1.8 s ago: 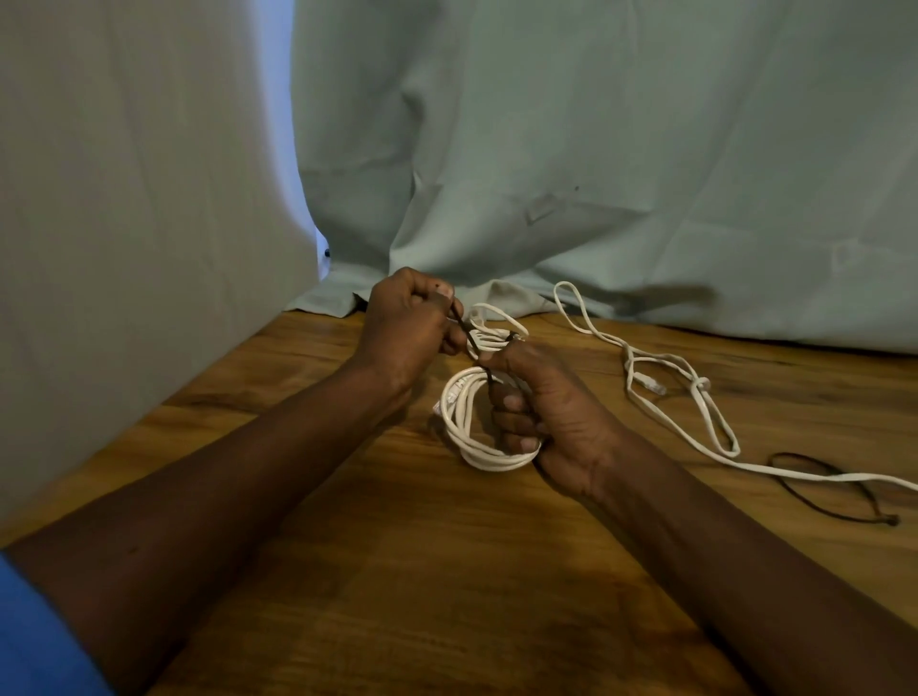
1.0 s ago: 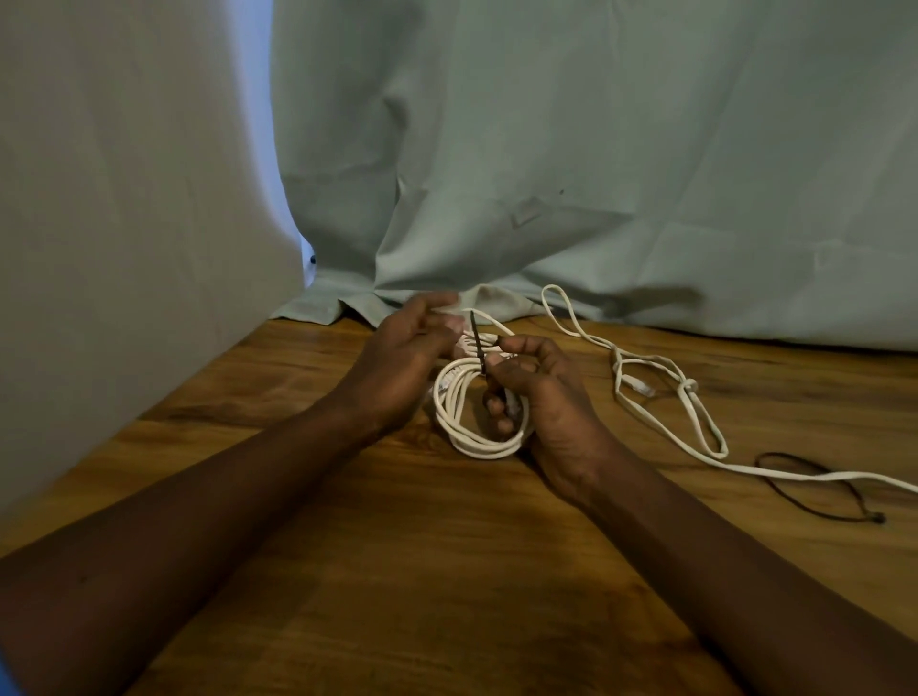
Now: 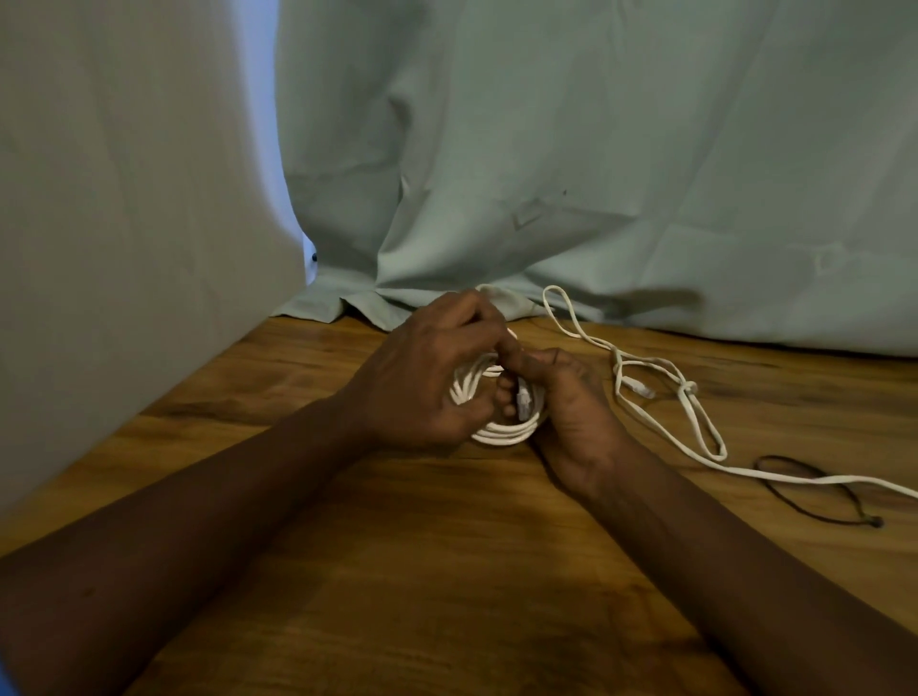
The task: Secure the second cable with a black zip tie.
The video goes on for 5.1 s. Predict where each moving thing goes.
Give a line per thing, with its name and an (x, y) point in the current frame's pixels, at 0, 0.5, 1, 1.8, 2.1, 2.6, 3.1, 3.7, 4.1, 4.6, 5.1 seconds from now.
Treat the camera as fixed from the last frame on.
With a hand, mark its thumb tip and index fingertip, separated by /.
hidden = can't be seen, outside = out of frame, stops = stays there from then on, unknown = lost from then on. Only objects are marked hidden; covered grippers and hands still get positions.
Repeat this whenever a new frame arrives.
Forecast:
white network cable: (496, 402) (485, 387) (480, 377) (502, 327) (501, 322) (500, 342) (497, 361) (509, 379) (511, 373) (512, 371) (517, 377)
black zip tie: (495, 342) (493, 340) (497, 330) (483, 330) (488, 336) (488, 350) (482, 362) (487, 370) (496, 344) (501, 334) (504, 332)
left hand: (503, 391)/(518, 359) (486, 332)/(476, 317) (475, 319)/(481, 304) (470, 325)/(474, 311) (483, 334)/(490, 319) (481, 352)/(481, 346) (474, 364)/(475, 366) (476, 374)/(471, 355) (483, 339)/(494, 319) (485, 328)/(484, 326) (487, 331)/(500, 315)
right hand: (493, 360)/(495, 357) (501, 357)/(497, 338) (494, 350)/(502, 336) (499, 348)/(507, 328) (512, 347)/(506, 323) (522, 357)/(492, 330) (509, 369)/(488, 326) (521, 362)/(495, 341) (526, 338)/(515, 323) (521, 333)/(514, 320) (516, 340)/(518, 327)

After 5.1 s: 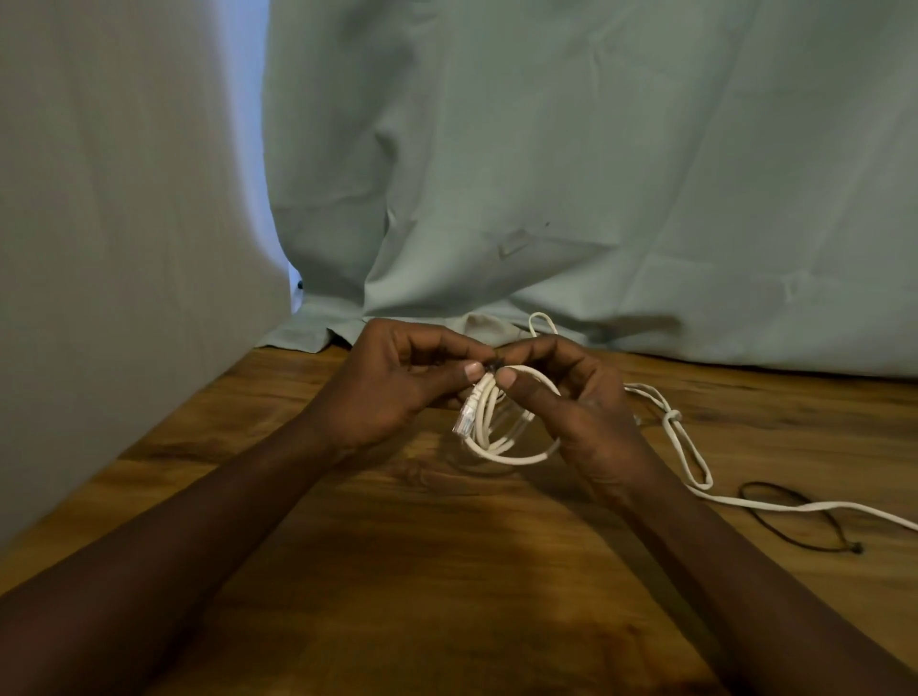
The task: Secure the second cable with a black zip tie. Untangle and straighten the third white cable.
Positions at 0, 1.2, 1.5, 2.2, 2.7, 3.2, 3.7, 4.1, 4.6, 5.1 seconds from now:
white network cable: (506, 413) (505, 368) (500, 387) (366, 371) stops
black zip tie: (492, 366) (498, 356) (497, 355) (341, 368) stops
white network cable: (670, 428) (670, 428) (670, 428) (670, 428) (638, 401) (685, 424) (605, 385) (641, 402) (659, 352) (626, 351)
left hand: (476, 369)/(488, 352) (494, 369)/(494, 340) (488, 395)/(498, 347) (330, 328)/(327, 379) (536, 424)/(538, 390) (633, 421)/(609, 421) (497, 321)/(496, 325) (654, 432)/(669, 404) (582, 301)/(592, 290) (542, 268)/(513, 274)
right hand: (505, 379)/(506, 364) (525, 366)/(533, 373) (505, 370)/(534, 369) (482, 387)/(477, 406) (604, 396)/(619, 387) (684, 437)/(680, 415) (627, 428)/(621, 424) (629, 432)/(645, 419) (665, 352)/(647, 374) (614, 362)/(619, 401)

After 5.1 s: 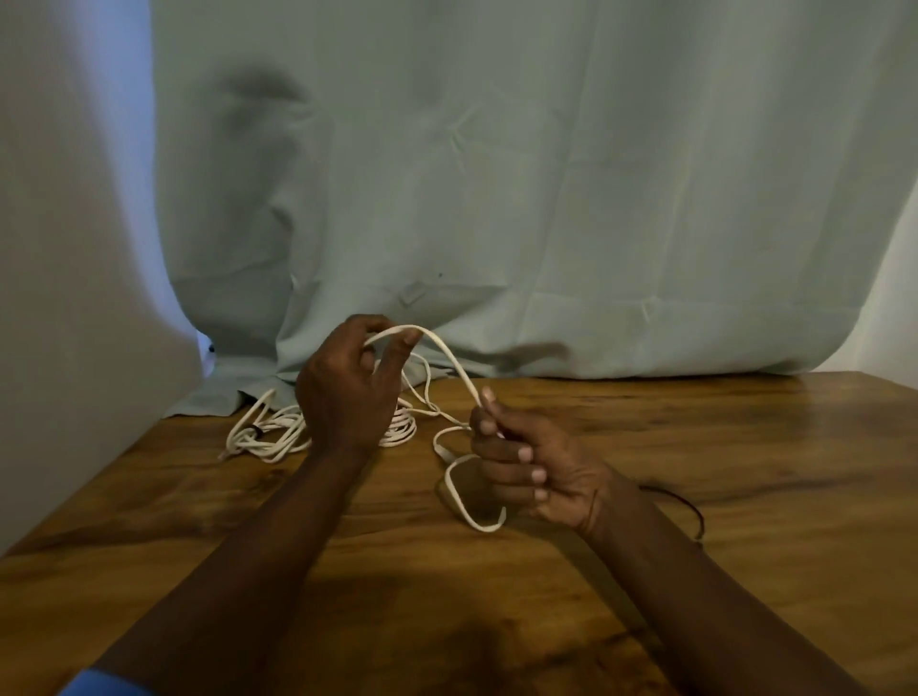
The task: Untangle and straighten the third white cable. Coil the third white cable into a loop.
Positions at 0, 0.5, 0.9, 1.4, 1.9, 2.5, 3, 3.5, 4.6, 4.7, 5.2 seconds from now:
white network cable: (452, 395) (478, 451) (517, 450) (419, 473) (445, 495) (482, 523) (452, 506) (467, 491) (425, 501) (403, 503) (372, 514)
left hand: (409, 326)/(392, 330) (476, 406)/(476, 398) (528, 449)/(509, 460) (468, 388)/(429, 393) (488, 412)/(498, 397) (515, 462)/(497, 475) (455, 405)/(443, 405) (472, 432)/(471, 418) (463, 472)/(488, 463) (456, 462)/(480, 454) (471, 473)/(484, 462)
right hand: (477, 397)/(482, 430) (524, 296)/(509, 319) (556, 331)/(532, 346) (473, 376)/(480, 427) (563, 356)/(561, 379) (560, 347)/(557, 383) (465, 393)/(485, 447) (524, 365)/(541, 396) (463, 408)/(479, 413) (454, 417)/(475, 418) (489, 380)/(508, 431)

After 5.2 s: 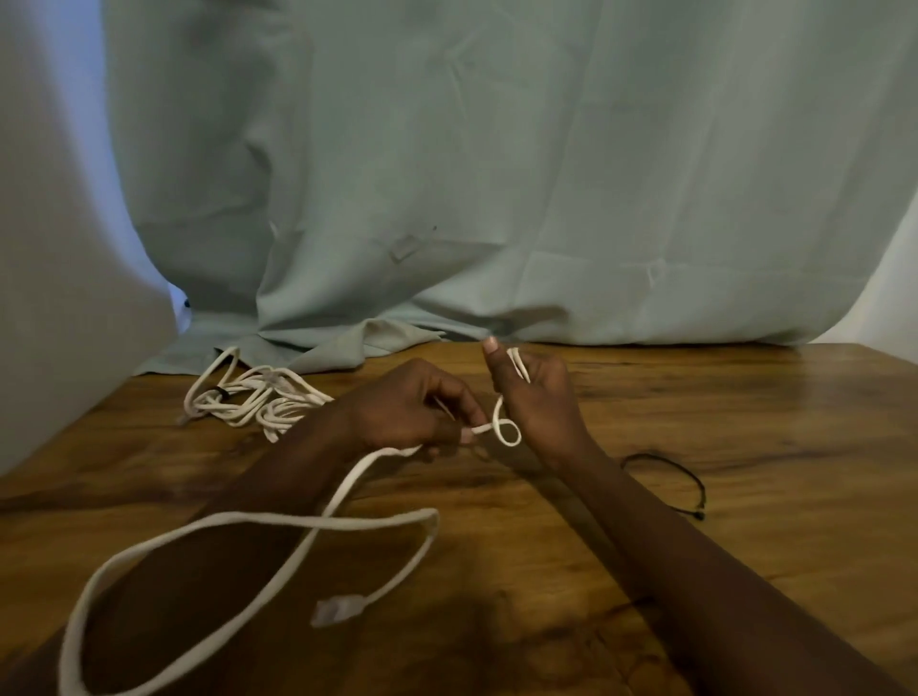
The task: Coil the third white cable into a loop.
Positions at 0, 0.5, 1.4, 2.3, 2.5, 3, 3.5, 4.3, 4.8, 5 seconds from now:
white network cable: (359, 481) (370, 451) (355, 420) (502, 409) (478, 485) (439, 399) (437, 373) (523, 394) (482, 371) (470, 369)
left hand: (466, 438)/(480, 427) (508, 421)/(498, 440) (428, 311)/(429, 319) (495, 448)/(490, 439) (514, 471)/(518, 468) (420, 406)/(433, 407) (423, 335)/(394, 360) (505, 436)/(525, 406) unknown
right hand: (487, 339)/(506, 394) (562, 321)/(545, 378) (480, 372)/(487, 421) (547, 329)/(544, 359) (515, 318)/(524, 358) (469, 368)/(486, 399) (460, 357)/(473, 391) (567, 314)/(566, 341) (460, 382)/(472, 376) (461, 385)/(469, 391)

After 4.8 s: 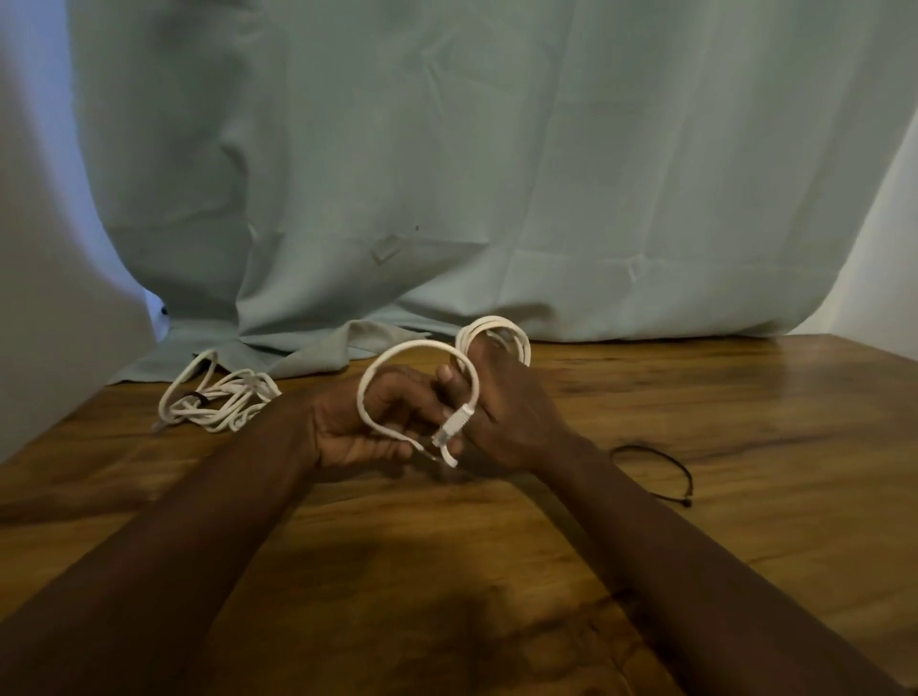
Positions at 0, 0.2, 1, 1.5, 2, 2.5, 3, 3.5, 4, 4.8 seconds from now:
white network cable: (466, 366) (454, 365) (362, 368) (459, 373) (502, 381) (531, 350) (505, 359) (434, 405) (485, 378) (637, 330)
right hand: (445, 377)/(456, 371) (446, 381)/(455, 388) (424, 368)/(454, 418) (471, 321)/(498, 362) (538, 301)/(527, 328) (499, 316)/(497, 351) (474, 341)/(445, 380) (429, 359)/(447, 420) (498, 324)/(497, 373) (675, 294)/(673, 324)

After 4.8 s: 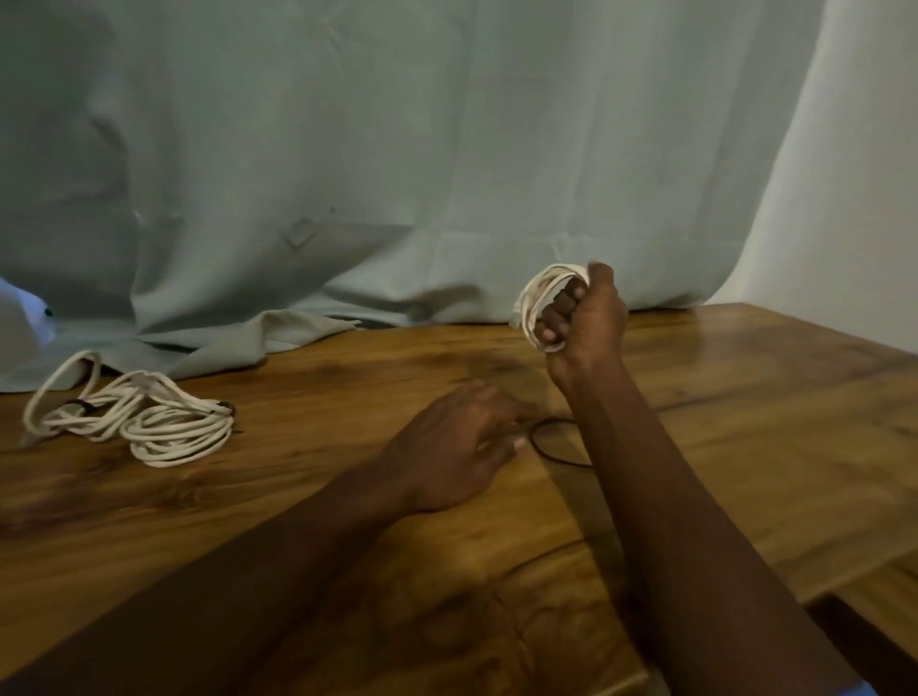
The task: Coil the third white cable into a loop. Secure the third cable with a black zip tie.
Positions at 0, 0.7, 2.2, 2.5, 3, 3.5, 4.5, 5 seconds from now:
white network cable: (549, 304) (458, 350) (404, 365) (405, 372) (407, 393) (409, 394) (411, 401) (417, 407)
black zip tie: (556, 441) (370, 385) hidden hidden hidden hidden (391, 428) (385, 413)
left hand: (521, 439)/(537, 410) (371, 329)/(375, 340) (415, 371)/(395, 320) (407, 373)/(415, 338) (404, 384)/(409, 344) (419, 392)/(414, 373) (413, 375)/(399, 388) (372, 366)/(379, 373)
right hand: (583, 267)/(580, 296) (477, 298)/(476, 335) (404, 325)/(405, 381) (409, 329)/(410, 379) (402, 334)/(388, 372) (403, 343)/(412, 387) (405, 323)/(400, 365) (390, 340)/(400, 374)

